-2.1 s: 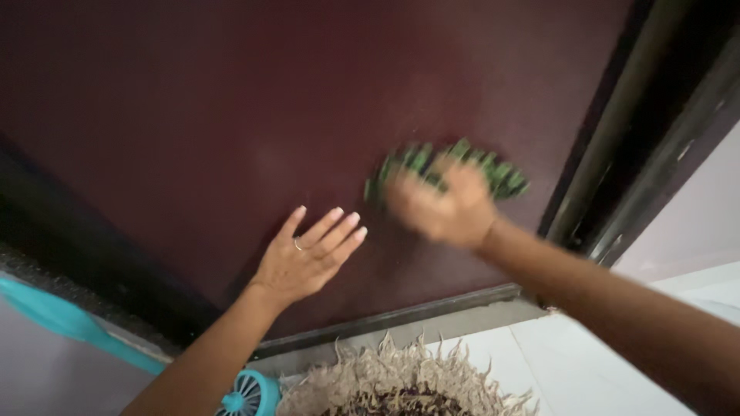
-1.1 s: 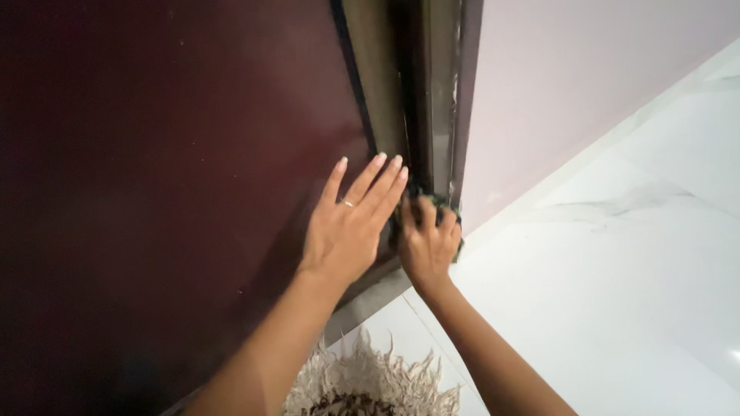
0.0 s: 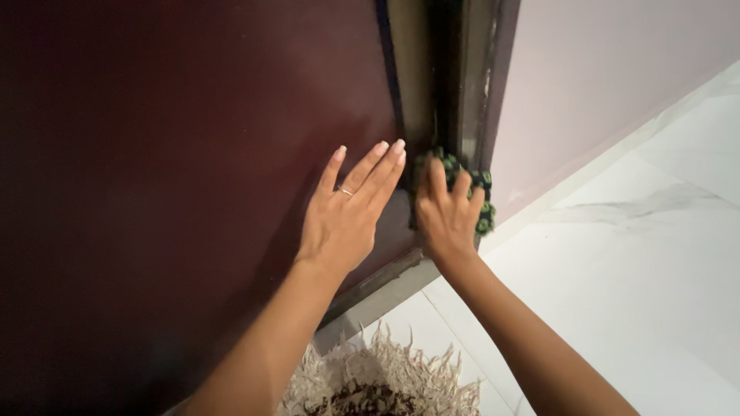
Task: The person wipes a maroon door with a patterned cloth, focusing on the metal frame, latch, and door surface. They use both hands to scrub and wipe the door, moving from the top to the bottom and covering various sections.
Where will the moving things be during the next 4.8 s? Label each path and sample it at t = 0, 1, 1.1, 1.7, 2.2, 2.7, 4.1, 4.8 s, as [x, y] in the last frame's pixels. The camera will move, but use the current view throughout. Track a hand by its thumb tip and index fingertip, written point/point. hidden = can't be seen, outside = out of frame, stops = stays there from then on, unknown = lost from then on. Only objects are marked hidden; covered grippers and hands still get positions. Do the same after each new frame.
dark cloth with green pattern: [453, 191] [182, 113] [182, 195] [11, 209] outside outside outside [165, 359]
left hand: [366, 203]/[400, 153] [53, 190]/outside [41, 205]/outside outside unknown
right hand: [432, 193]/[431, 163] [137, 174]/[119, 169] [129, 246]/[111, 248] outside outside outside outside outside

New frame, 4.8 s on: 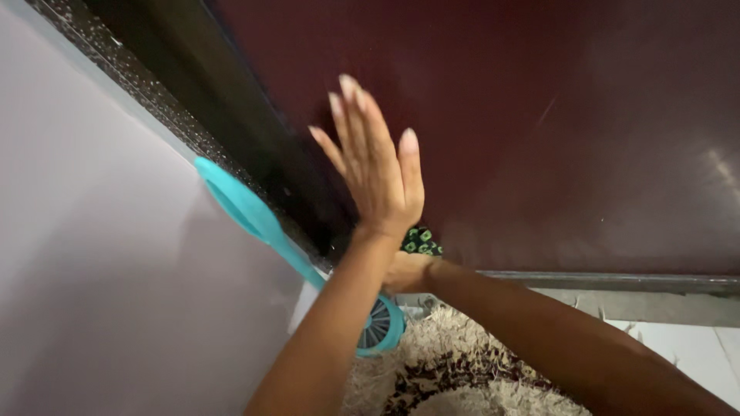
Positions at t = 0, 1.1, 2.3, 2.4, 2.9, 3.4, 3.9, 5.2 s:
dark cloth with green pattern: [419, 243] [486, 234] [579, 217] [587, 219] [576, 229] [569, 231] [565, 231] [597, 217]
left hand: [412, 133]/[362, 95] [403, 272]/[404, 273] [492, 221]/[542, 205] [490, 221]/[543, 206] [493, 226]/[543, 207] [490, 228]/[540, 208] [489, 228]/[537, 209] [493, 216]/[532, 183]
right hand: [377, 281]/[365, 270] [505, 266]/[477, 268] [562, 218]/[598, 203] [572, 219]/[608, 203] [569, 213]/[613, 210] [568, 211]/[611, 213] [560, 216]/[605, 213] [612, 218]/[634, 198]

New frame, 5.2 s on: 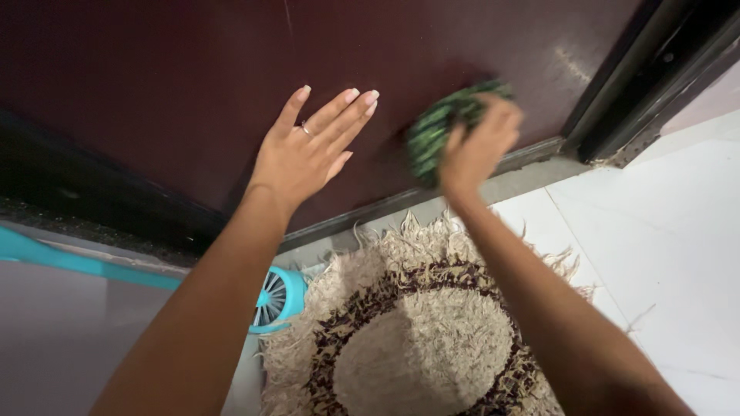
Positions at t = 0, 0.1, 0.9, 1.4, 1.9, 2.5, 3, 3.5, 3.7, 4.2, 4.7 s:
dark cloth with green pattern: [451, 127] [494, 118] [561, 121] [554, 142] [559, 145] [596, 168] [600, 148] [514, 157] [434, 192] [327, 242] [395, 207]
left hand: [347, 151]/[373, 103] [348, 150]/[372, 104] [413, 147]/[444, 103] [444, 145]/[490, 108] [451, 165]/[508, 130] [447, 160]/[505, 129] [438, 160]/[490, 131] [376, 169]/[422, 143] [332, 211]/[362, 197] [287, 238]/[300, 228] [281, 236]/[295, 235]
right hand: [464, 125]/[478, 98] [521, 96]/[550, 91] [572, 118]/[605, 93] [562, 138]/[594, 112] [568, 141]/[604, 106] [587, 157]/[610, 120] [599, 148]/[619, 102] [530, 148]/[557, 133] [438, 184]/[451, 171] [265, 265]/[256, 256] [387, 231]/[365, 222]

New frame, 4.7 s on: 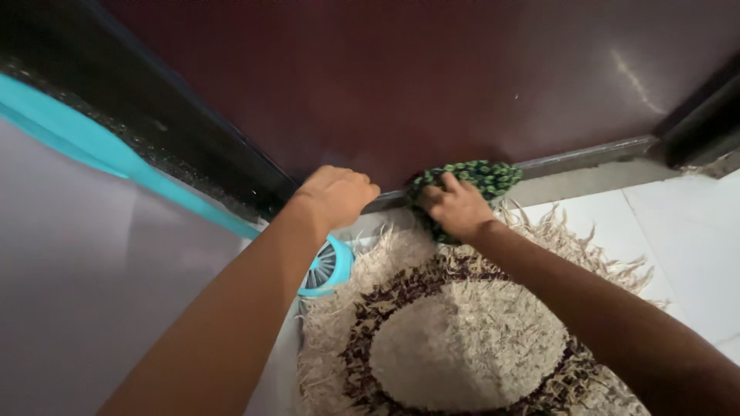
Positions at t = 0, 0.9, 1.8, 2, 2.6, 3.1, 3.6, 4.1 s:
dark cloth with green pattern: [465, 191] [600, 153] outside outside [339, 149] [318, 172] [358, 190] [440, 190]
left hand: [350, 200]/[363, 201] [489, 199]/[498, 127] [443, 121]/[460, 20] [378, 40]/[379, 29] [309, 104]/[303, 102] [269, 160]/[267, 164] [293, 172]/[292, 172] [360, 196]/[360, 193]
right hand: [451, 214]/[429, 201] [613, 102]/[584, 96] outside outside [255, 181]/[257, 178] [311, 220]/[312, 213] [363, 231]/[345, 218] [437, 218]/[427, 210]

